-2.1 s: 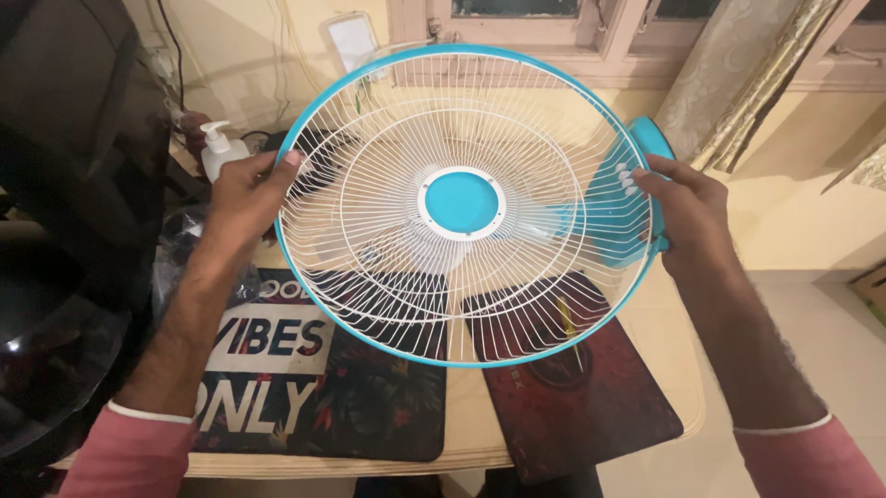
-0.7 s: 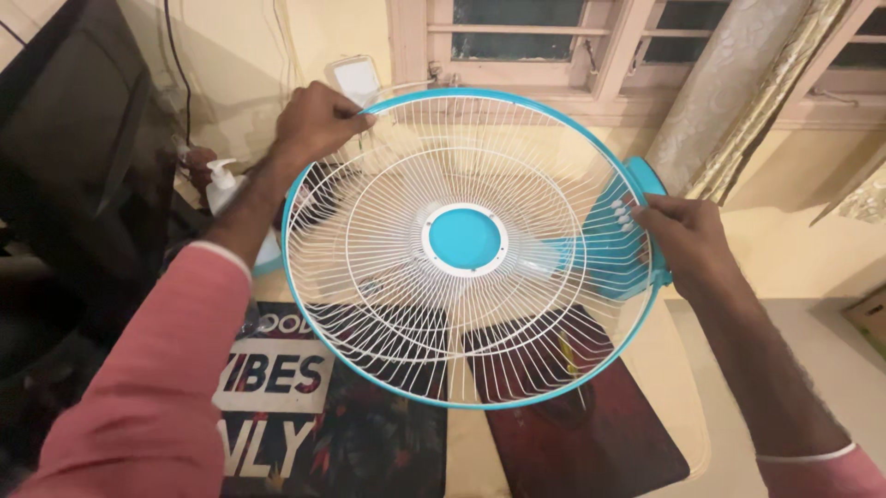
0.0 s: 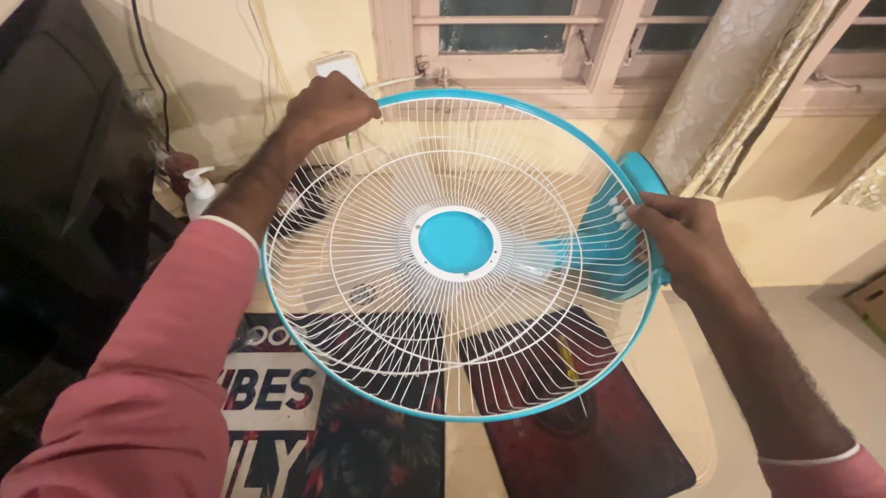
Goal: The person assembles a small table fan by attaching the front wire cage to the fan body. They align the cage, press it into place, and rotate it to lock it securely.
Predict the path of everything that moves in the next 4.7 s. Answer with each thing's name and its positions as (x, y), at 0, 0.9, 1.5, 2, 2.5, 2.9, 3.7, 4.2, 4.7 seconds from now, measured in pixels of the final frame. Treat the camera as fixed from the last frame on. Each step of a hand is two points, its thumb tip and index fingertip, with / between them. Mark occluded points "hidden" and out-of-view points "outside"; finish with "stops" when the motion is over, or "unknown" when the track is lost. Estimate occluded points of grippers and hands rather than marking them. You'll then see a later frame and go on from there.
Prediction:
left hand: (374, 114)/(366, 114) (437, 94)/(439, 100) (492, 96)/(488, 103) (480, 108)/(475, 86) (294, 218)/(291, 228) (276, 219)/(278, 212) (277, 217)/(265, 202) (274, 228)/(271, 217) (270, 225)/(258, 212)

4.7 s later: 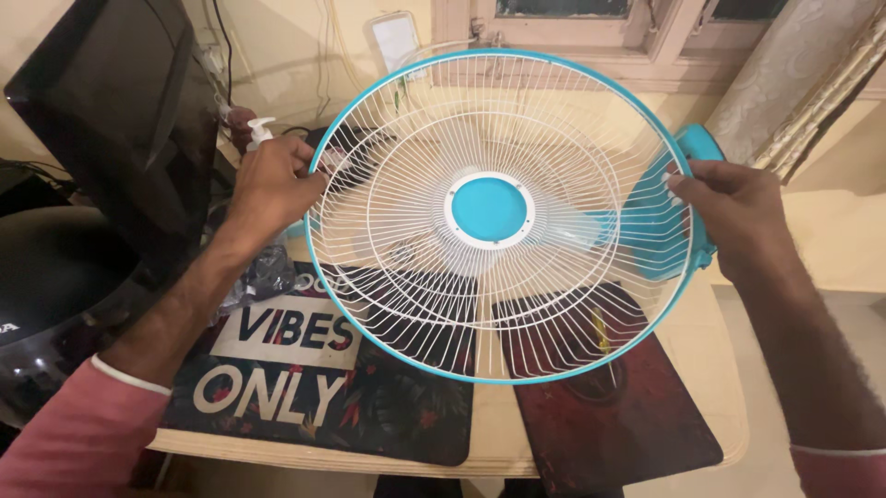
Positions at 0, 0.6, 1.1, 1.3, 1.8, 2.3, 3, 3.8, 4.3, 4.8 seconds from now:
white wire front fan cage with blue hub: (489, 210) (478, 209) (473, 182) (467, 131) (477, 35) (483, 1) (458, 90) (458, 159) (454, 166) (457, 170)
blue plastic rim ring: (500, 216) (485, 216) (477, 180) (469, 124) (470, 5) outside (455, 135) (459, 206) (456, 214) (462, 206)
left hand: (322, 177)/(312, 165) (313, 167)/(318, 155) (294, 141)/(292, 125) (268, 95)/(256, 75) (224, 54)/(189, 29) (187, 37)/(135, 12) (285, 109)/(261, 84) (305, 159)/(313, 164) (310, 171)/(309, 173) (310, 181)/(310, 173)
right hand: (676, 183)/(668, 172) (667, 182)/(656, 174) (666, 162)/(658, 151) (680, 128)/(678, 107) (719, 87)/(744, 53) (766, 71)/(811, 48) (662, 127)/(675, 106) (646, 172)/(623, 161) (630, 174)/(631, 142) (622, 183)/(630, 145)

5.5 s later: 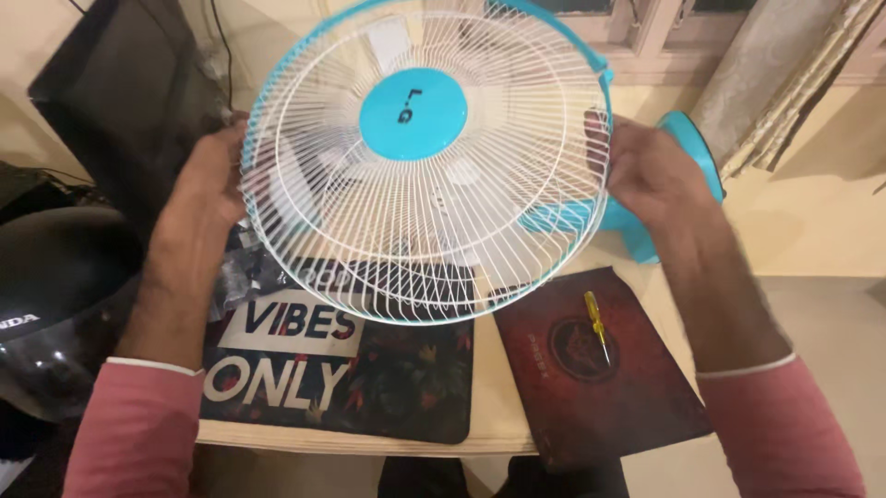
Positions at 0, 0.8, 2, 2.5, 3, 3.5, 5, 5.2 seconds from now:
white wire front fan cage with blue hub: (418, 131) (416, 119) (461, 76) (473, 92) (471, 103) (470, 111) (468, 66) (470, 59)
blue plastic rim ring: (429, 155) (414, 115) (421, 173) (225, 192) (431, 201) (447, 220) (420, 249) (442, 222)
left hand: (238, 126)/(256, 127) (214, 116)/(244, 135) (239, 139)/(252, 168) (250, 154)/(261, 184) (268, 167)/(274, 186) (281, 180)/(291, 205) (318, 158)/(317, 178) (328, 142)/(324, 169)
right hand: (614, 130)/(588, 114) outside/(613, 4) (631, 0)/outside (612, 72)/(593, 57) (586, 77)/(569, 77) (568, 105)/(570, 114) (551, 36)/(547, 10) (553, 30)/(551, 8)

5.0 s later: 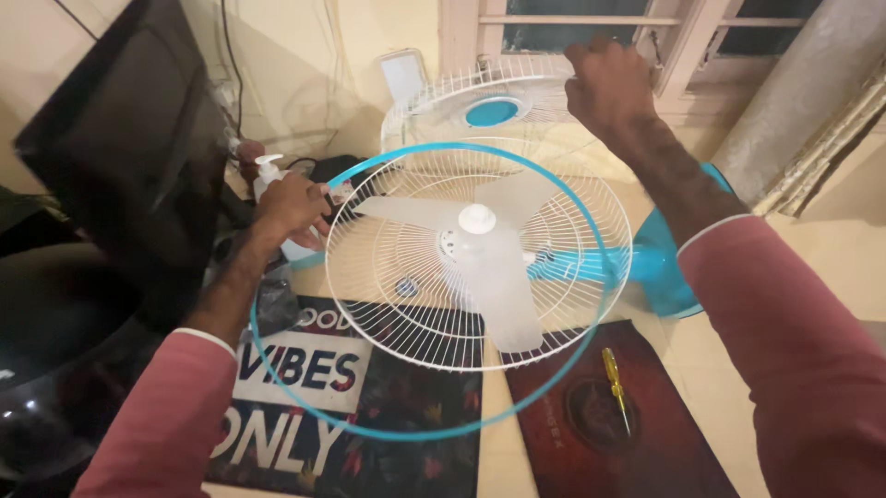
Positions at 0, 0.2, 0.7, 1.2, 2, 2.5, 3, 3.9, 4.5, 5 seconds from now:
white wire front fan cage with blue hub: (491, 111) (494, 104) (484, 112) (495, 125) (490, 150) stops
blue plastic rim ring: (431, 290) (453, 261) (462, 259) (461, 260) (459, 259) (466, 261) (470, 257) stops
left hand: (329, 193)/(327, 214) (340, 176)/(333, 203) (361, 178)/(353, 192) (364, 176)/(364, 182) (365, 178)/(363, 184) (365, 176)/(365, 186) (367, 179)/(361, 183) stops
right hand: (575, 82)/(572, 57) (577, 76)/(576, 54) (559, 100)/(564, 64) (572, 135)/(602, 144) (574, 165)/(562, 198) (579, 165)/(570, 195) (580, 155)/(581, 168) (584, 168)/(579, 171) (602, 189)/(590, 183) (599, 194)/(613, 200)

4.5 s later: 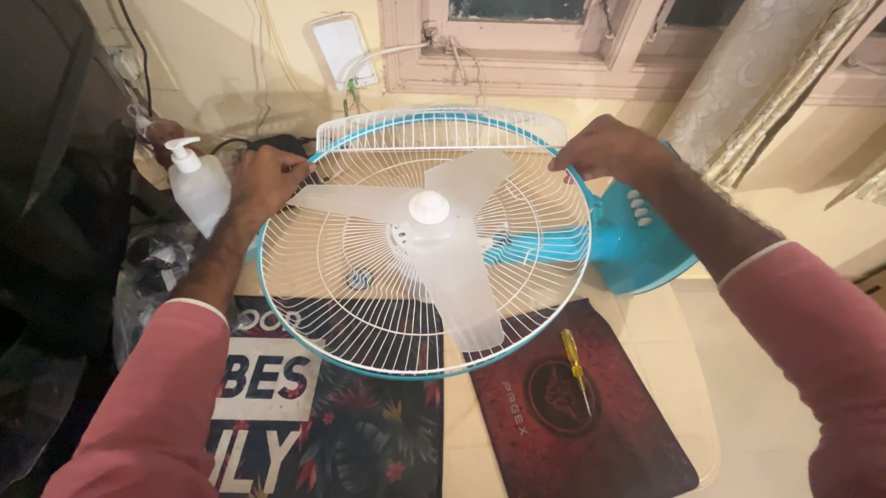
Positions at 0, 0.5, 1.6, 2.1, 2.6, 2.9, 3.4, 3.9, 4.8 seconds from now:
left hand: (311, 168)/(308, 163) (314, 164)/(308, 162) (277, 263)/(282, 263) (271, 265)/(273, 254) (280, 284)/(250, 265) (446, 420)/(442, 365) (430, 437)/(459, 376) (431, 425)/(459, 365) (445, 399)/(434, 370)
right hand: (569, 171)/(557, 165) (566, 177)/(581, 183) (566, 186)/(583, 193) (566, 221)/(565, 199) (579, 236)/(564, 200) (579, 241)/(562, 205) (578, 241)/(565, 210) (573, 233)/(574, 230) (579, 217)/(578, 220)

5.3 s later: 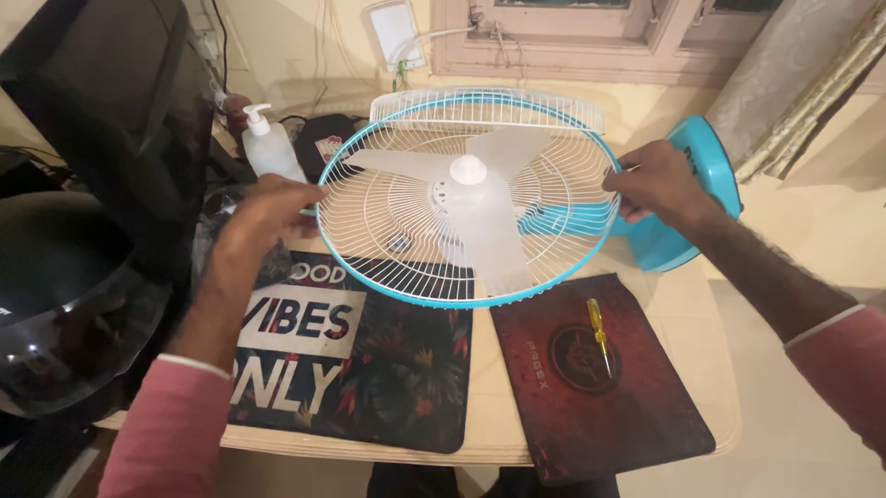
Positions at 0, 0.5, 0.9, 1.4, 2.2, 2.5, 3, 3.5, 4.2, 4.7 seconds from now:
left hand: (322, 192)/(324, 201) (322, 193)/(314, 185) (322, 188)/(320, 183) (323, 188)/(322, 186) (322, 186)/(319, 185) (322, 190)/(322, 188) (324, 189)/(322, 189) (324, 187)/(328, 192) (322, 189)/(322, 189) (338, 182)/(317, 179)
right hand: (604, 181)/(606, 187) (609, 186)/(610, 193) (606, 184)/(606, 174) (598, 171)/(609, 177) (603, 177)/(604, 173) (597, 180)/(601, 176) (592, 215)/(589, 179) (598, 197)/(605, 192) (593, 229)/(602, 226) (594, 232)/(613, 220)

